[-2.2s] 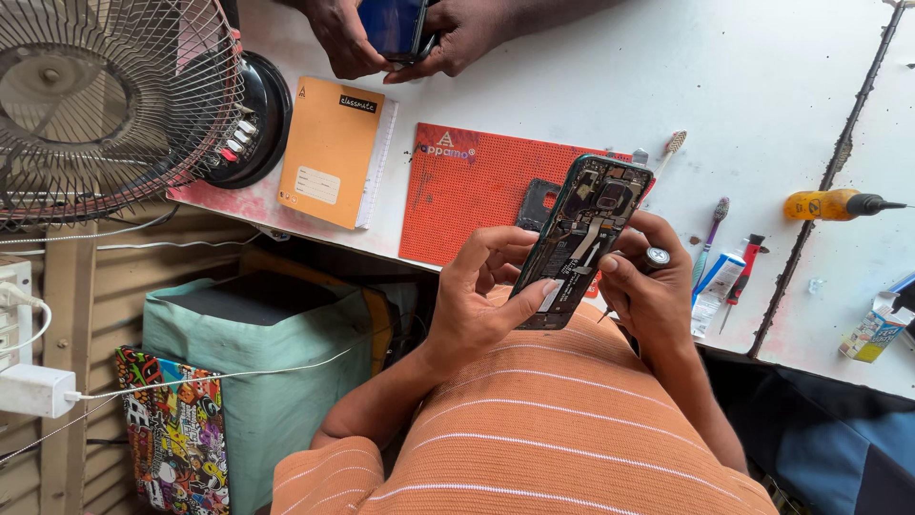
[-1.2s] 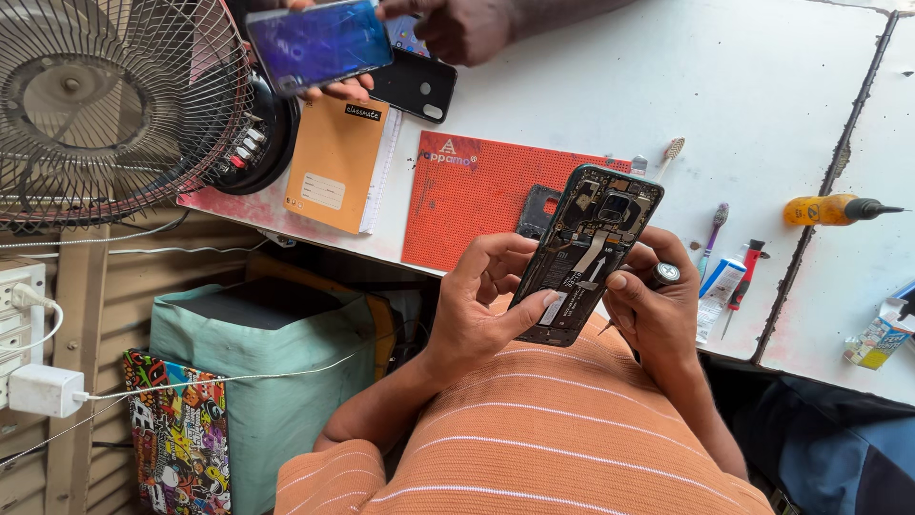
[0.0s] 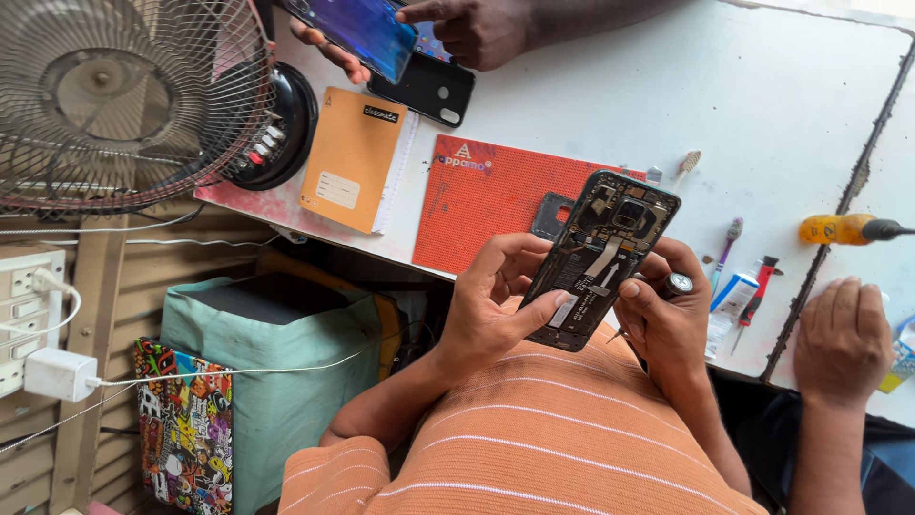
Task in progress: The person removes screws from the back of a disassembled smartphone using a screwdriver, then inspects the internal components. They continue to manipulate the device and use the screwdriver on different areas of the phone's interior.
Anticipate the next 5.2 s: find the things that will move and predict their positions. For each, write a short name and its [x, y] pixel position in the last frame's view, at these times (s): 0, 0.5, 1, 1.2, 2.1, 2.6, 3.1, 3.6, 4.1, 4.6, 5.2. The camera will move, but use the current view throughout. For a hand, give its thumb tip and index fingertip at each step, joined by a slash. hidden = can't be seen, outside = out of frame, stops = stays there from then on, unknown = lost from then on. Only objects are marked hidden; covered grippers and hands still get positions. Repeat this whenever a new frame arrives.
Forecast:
disassembled smartphone: [599, 260] [597, 252] [591, 243] [593, 240] [587, 242] [587, 232] [587, 239] [584, 239] [600, 243] [596, 248] [589, 252]
screwdriver with silver cap: [672, 289] [671, 280] [665, 273] [666, 271] [658, 267] [637, 269] [634, 282] [631, 278] [639, 277] [636, 284] [629, 295]
left hand: [563, 299]/[549, 247] [561, 288]/[550, 239] [559, 271]/[548, 226] [559, 269]/[548, 224] [544, 236]/[541, 217] [546, 236]/[540, 217] [538, 227]/[542, 218] [539, 221]/[545, 212] [554, 239]/[561, 226] [549, 239]/[555, 228] [549, 238]/[549, 231]
right hand: [627, 283]/[635, 242] [625, 274]/[634, 233] [619, 266]/[628, 229] [618, 265]/[627, 226] [621, 257]/[621, 217] [594, 274]/[612, 220] [590, 284]/[611, 224] [587, 286]/[611, 226] [604, 280]/[617, 233] [600, 287]/[612, 240] [587, 294]/[609, 239]

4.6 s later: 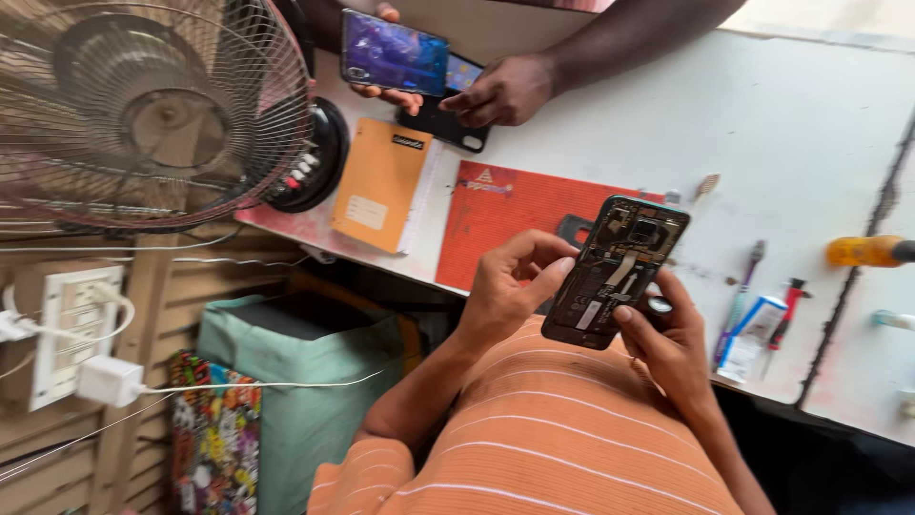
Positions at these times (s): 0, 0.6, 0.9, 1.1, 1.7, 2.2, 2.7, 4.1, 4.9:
disassembled smartphone: [615, 272] [607, 276] [610, 277] [611, 278] [614, 274] [615, 276] [615, 278] [599, 267] [592, 261]
screwdriver with silver cap: [656, 309] [649, 319] [651, 323] [649, 324] [655, 322] [660, 322] [659, 325] [638, 311] [631, 300]
left hand: [567, 263]/[573, 252] [567, 262]/[567, 255] [567, 265]/[564, 257] [565, 266]/[561, 257] [569, 261]/[569, 254] [571, 264]/[575, 259] [571, 268]/[574, 259] [564, 246]/[558, 248] [559, 241]/[555, 242]
right hand: [619, 311]/[631, 264] [607, 318]/[628, 264] [610, 319]/[632, 264] [607, 320]/[630, 263] [613, 315]/[633, 262] [617, 316]/[632, 262] [614, 321]/[632, 266] [596, 314]/[622, 254] [592, 305]/[618, 248]

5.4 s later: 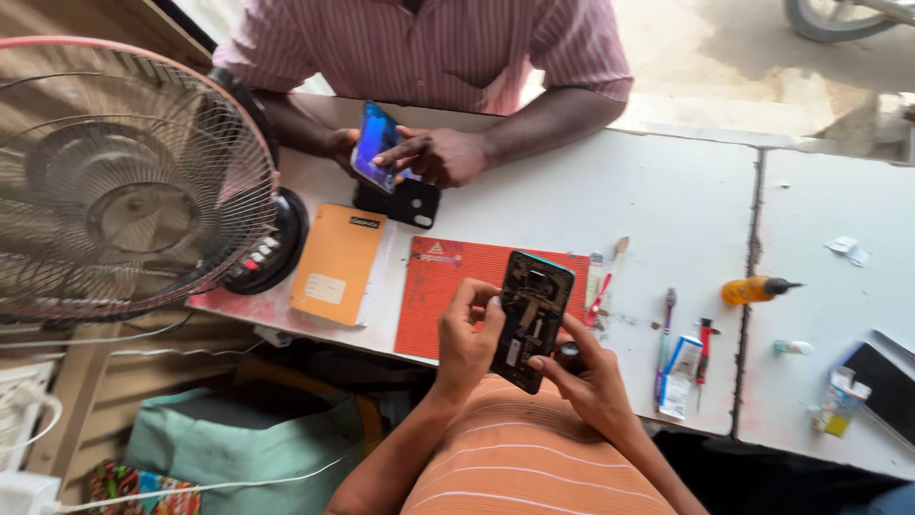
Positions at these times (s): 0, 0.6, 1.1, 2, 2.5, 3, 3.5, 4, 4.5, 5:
disassembled smartphone: [532, 320] [531, 325] [540, 319] [548, 322] [546, 322] [545, 319] [545, 318] [549, 334] [540, 337] [538, 336]
screwdriver with silver cap: [568, 355] [569, 360] [571, 359] [592, 361] [590, 359] [587, 358] [587, 357] [598, 370] [585, 373] [580, 371]
left hand: [498, 299]/[501, 297] [503, 304]/[503, 298] [506, 303]/[501, 295] [509, 311]/[515, 302] [507, 310]/[513, 301] [508, 304]/[513, 297] [506, 300]/[513, 294] [498, 317]/[506, 307] [516, 328]/[512, 320] [517, 326]/[513, 315]
right hand: [536, 363]/[552, 306] [534, 369]/[553, 309] [537, 368]/[558, 307] [553, 365]/[569, 310] [552, 363]/[567, 308] [548, 364]/[566, 305] [549, 361]/[567, 305] [560, 372]/[564, 319] [548, 383]/[556, 324] [543, 383]/[553, 323]

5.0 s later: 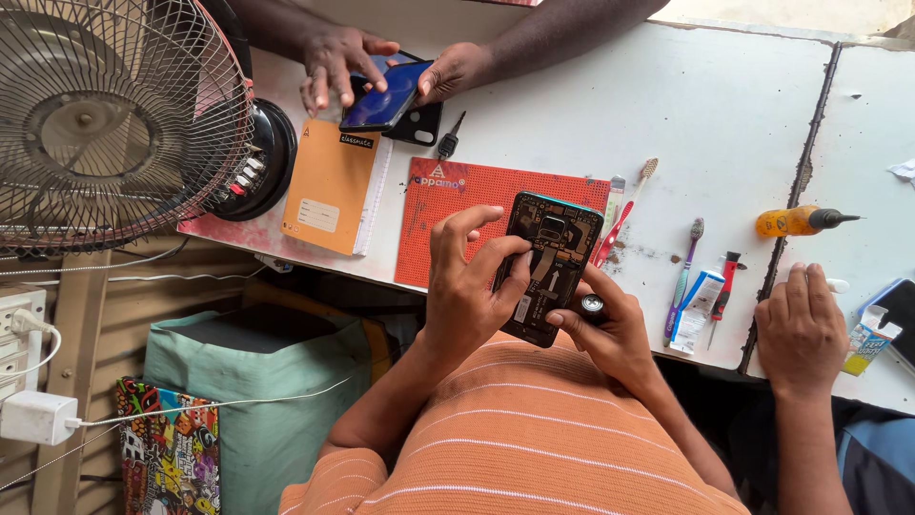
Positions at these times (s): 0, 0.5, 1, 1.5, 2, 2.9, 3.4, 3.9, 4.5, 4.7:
left hand: [525, 259]/[521, 247] [528, 258]/[524, 247] [525, 259]/[523, 248] [524, 262]/[522, 253] [523, 262]/[521, 253] [539, 276]/[535, 264] [557, 290]/[560, 268] [530, 285]/[523, 266] [536, 281]/[532, 265] [533, 280]/[531, 264]

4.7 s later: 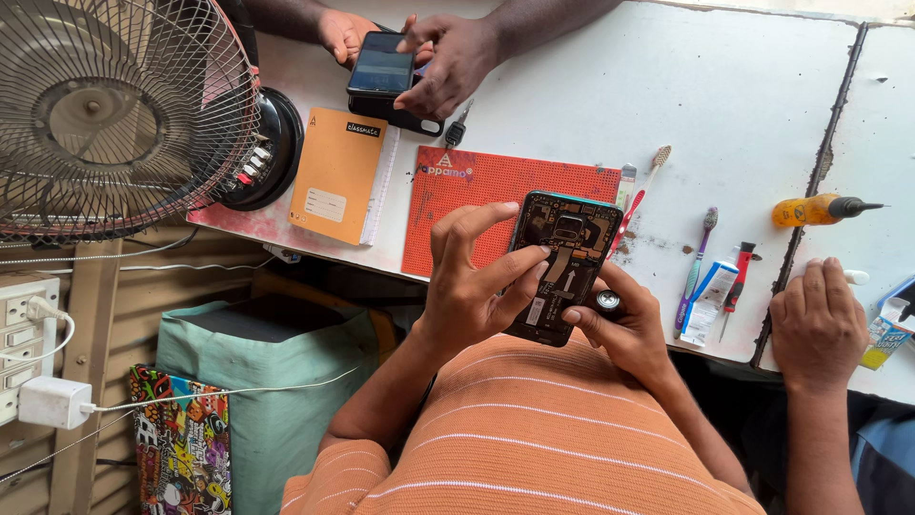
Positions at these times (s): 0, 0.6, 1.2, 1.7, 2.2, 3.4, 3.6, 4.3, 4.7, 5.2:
disassembled smartphone: [560, 269] [549, 282] [549, 295] [543, 303] [543, 287] [544, 274] [541, 265] [518, 209] [520, 213] [521, 216]
screwdriver with silver cap: [606, 303] [605, 310] [609, 318] [601, 324] [596, 317] [595, 309] [596, 290] [595, 294] [565, 295] [556, 287]
left hand: [542, 269]/[540, 253] [527, 275]/[531, 261] [515, 287]/[521, 270] [505, 283]/[506, 263] [528, 284]/[525, 272] [529, 267]/[530, 254] [520, 253]/[503, 211] [480, 204]/[538, 190] [481, 211]/[538, 196] [489, 220]/[524, 195]
right hand: [568, 315]/[578, 252] [567, 328]/[570, 265] [574, 345]/[570, 282] [567, 353]/[562, 290] [557, 338]/[561, 271] [556, 325]/[564, 256] [561, 304]/[562, 245] [561, 287]/[566, 260] [540, 294]/[543, 277] [533, 300]/[540, 273]

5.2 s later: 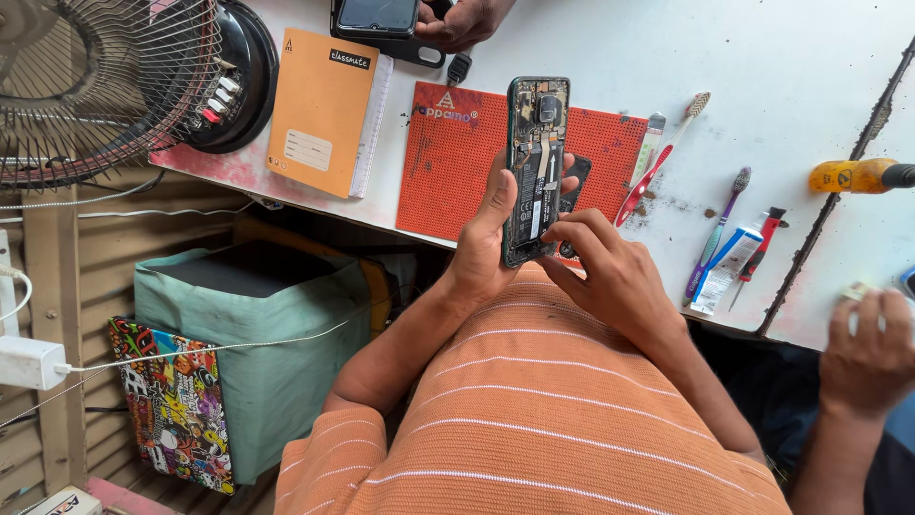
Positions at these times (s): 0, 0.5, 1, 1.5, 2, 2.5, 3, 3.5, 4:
disassembled smartphone: [535, 170] [538, 176] [519, 171] [510, 167] [506, 165] [515, 172] [520, 178] stops
screwdriver with silver cap: [568, 250] [563, 257] [614, 253] [650, 246] [592, 227] [618, 282] [579, 282] stops
small black phone speaker cover: [528, 252] [531, 270] [584, 257] [641, 238] [563, 210] hidden hidden hidden hidden
left hand: [499, 174]/[539, 144] [505, 179]/[542, 151] [474, 157]/[548, 146] [462, 154]/[537, 138] [439, 157]/[532, 138] [438, 172]/[543, 145] [458, 185]/[527, 154] [465, 184]/[534, 162] [468, 183]/[541, 163]
right hand: [541, 263]/[551, 235] [543, 268]/[552, 249] [571, 261]/[583, 250] [609, 239]/[619, 230] [564, 222]/[571, 203] [577, 258]/[586, 244] [553, 260]/[555, 248] stops

